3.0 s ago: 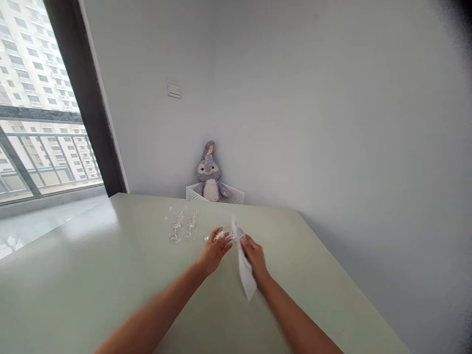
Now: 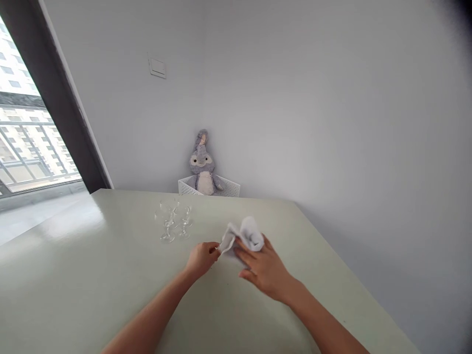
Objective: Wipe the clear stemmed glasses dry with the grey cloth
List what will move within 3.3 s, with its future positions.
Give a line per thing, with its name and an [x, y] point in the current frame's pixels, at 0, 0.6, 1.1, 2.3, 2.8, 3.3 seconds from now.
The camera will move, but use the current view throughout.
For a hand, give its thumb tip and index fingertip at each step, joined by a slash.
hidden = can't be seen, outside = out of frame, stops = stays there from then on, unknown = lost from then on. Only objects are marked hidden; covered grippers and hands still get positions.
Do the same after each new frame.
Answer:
grey cloth: [243, 236] [233, 236] [214, 283] [216, 284] [216, 284] [213, 275]
clear stemmed glass: [232, 248] [230, 236] [211, 223] [290, 214] stops
left hand: [218, 253]/[215, 261] [222, 247]/[220, 233] [210, 234]/[204, 223] [190, 235]/[182, 232] [190, 230]/[178, 226] [193, 224]/[180, 219]
right hand: [243, 270]/[236, 248] [242, 229]/[234, 233] [221, 278]/[220, 280] [283, 220]/[285, 219] [248, 255]/[244, 253] [218, 284]/[218, 287]

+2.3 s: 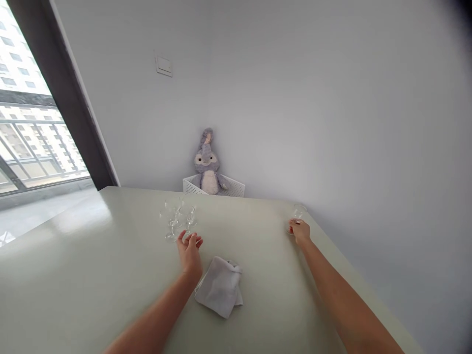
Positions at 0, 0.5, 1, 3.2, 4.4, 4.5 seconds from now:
grey cloth: [221, 286] [221, 286] [218, 276] hidden [245, 260] [250, 263]
clear stemmed glass: [182, 219] [184, 220] [187, 218] [237, 246] [240, 244] [247, 243]
left hand: [194, 235]/[187, 232] [194, 230]/[183, 225] [197, 223]/[185, 218] [229, 241]/[234, 235] [232, 243]/[236, 248] [231, 245]/[234, 241]
right hand: [289, 221]/[291, 221] [254, 258]/[250, 255] [223, 286]/[222, 289] unknown

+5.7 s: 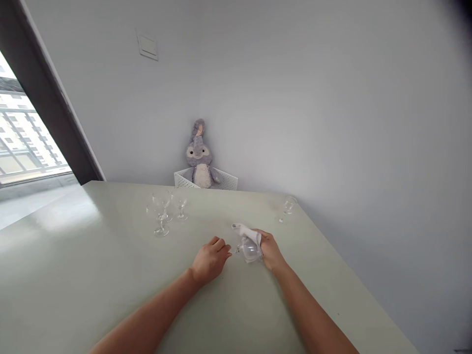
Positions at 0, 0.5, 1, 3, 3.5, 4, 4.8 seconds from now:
grey cloth: [249, 241] [236, 237] [218, 275] [212, 263] [232, 233] [219, 243] [225, 248]
clear stemmed glass: [246, 250] [238, 230] [211, 212] [273, 208] stops
clear stemmed glass: [181, 207] [181, 207] [181, 207] [184, 205] [214, 223] [214, 231] [222, 232]
left hand: [230, 254]/[230, 253] [232, 251]/[231, 235] [207, 233]/[205, 222] [194, 208]/[188, 204] [214, 229]/[206, 215] [214, 234]/[211, 218] [220, 237]/[221, 223]
right hand: [250, 232]/[245, 236] [240, 242]/[230, 240] [227, 259]/[225, 251] [217, 268]/[215, 272] [239, 224]/[235, 229] [227, 233]/[220, 231] [227, 233]/[223, 240]

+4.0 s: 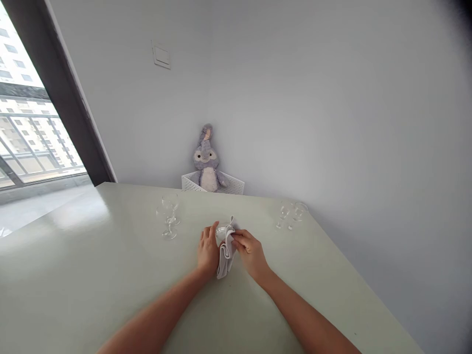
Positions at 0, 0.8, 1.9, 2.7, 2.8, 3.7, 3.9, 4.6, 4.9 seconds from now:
grey cloth: [227, 250] [233, 255] [248, 258] [252, 257] [266, 238] [241, 233] [234, 238] [226, 235] [230, 242]
clear stemmed glass: [221, 236] [229, 238] [239, 246] [229, 255] [230, 244] [236, 235] [232, 229] [210, 235] [209, 227]
left hand: [221, 240]/[219, 223] [227, 242]/[229, 228] [236, 243]/[237, 253] [227, 253]/[229, 264] [226, 243]/[232, 249] [232, 241]/[229, 225] [228, 237]/[226, 223] [214, 226]/[206, 226] [213, 220]/[200, 214]
right hand: [236, 239]/[228, 237] [235, 240]/[231, 246] [250, 247]/[249, 254] [267, 257]/[263, 267] [273, 241]/[266, 246] [252, 225]/[244, 227] [238, 236]/[229, 236] [231, 246]/[225, 233] [236, 240]/[231, 243]

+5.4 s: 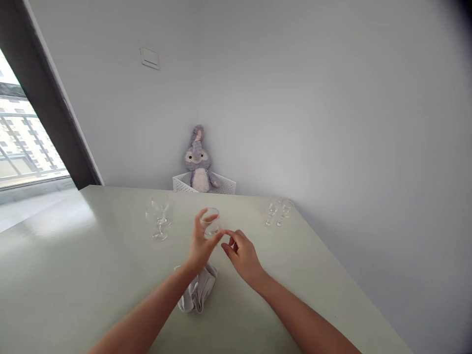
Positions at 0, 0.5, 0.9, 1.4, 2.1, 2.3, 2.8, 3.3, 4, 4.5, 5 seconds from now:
grey cloth: [198, 289] [198, 289] [198, 289] [198, 289] [196, 287] [204, 278] [217, 249] [219, 255] [231, 272] [232, 265] [231, 264]
clear stemmed glass: [212, 225] [256, 217] [259, 213] stops
clear stemmed glass: [156, 220] [156, 220] [156, 220] [156, 220] [157, 220] [167, 224] [208, 240] [213, 244] [219, 263] [222, 256] [222, 253]
left hand: [223, 231]/[208, 211] [217, 239]/[210, 225] [204, 240]/[200, 231] [167, 232]/[161, 230] [167, 223]/[154, 221] [178, 228]/[162, 221] [211, 247]/[202, 227] [211, 252]/[212, 231] [219, 259]/[224, 257] [219, 258]/[222, 262] [221, 259]/[213, 266]
right hand: [225, 247]/[222, 238] [252, 222]/[251, 223] [256, 217]/[256, 217] [252, 226]/[252, 225] [207, 279]/[209, 276] [218, 252]/[219, 256] [235, 231]/[223, 237] [219, 263]/[217, 257] [231, 272]/[227, 272] [235, 269]/[229, 267] [233, 271]/[228, 265]

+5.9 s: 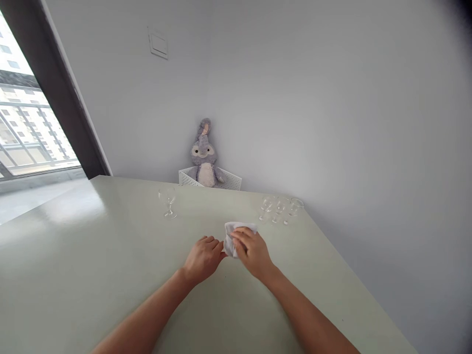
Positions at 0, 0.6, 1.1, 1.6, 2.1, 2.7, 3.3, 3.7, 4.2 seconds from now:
grey cloth: [237, 237] [231, 235] [227, 246] [211, 265] [203, 283] [203, 283] [203, 283] [203, 283] [197, 282]
clear stemmed glass: [231, 244] [230, 229] [217, 237] [195, 224] [220, 236] [272, 215] stops
left hand: [224, 251]/[221, 255] [220, 243]/[221, 225] [219, 233]/[216, 227] [196, 219]/[191, 217] [224, 242]/[214, 224] [212, 231]/[207, 224] [180, 225]/[174, 220] [173, 223]/[163, 220] [182, 208]/[161, 201]
right hand: [237, 240]/[229, 235] [233, 241]/[227, 233] [228, 253]/[224, 242] [221, 269]/[208, 260] [230, 248]/[229, 240] [266, 226]/[264, 229] [253, 229]/[259, 236] [216, 274]/[214, 267] [194, 312]/[197, 278]

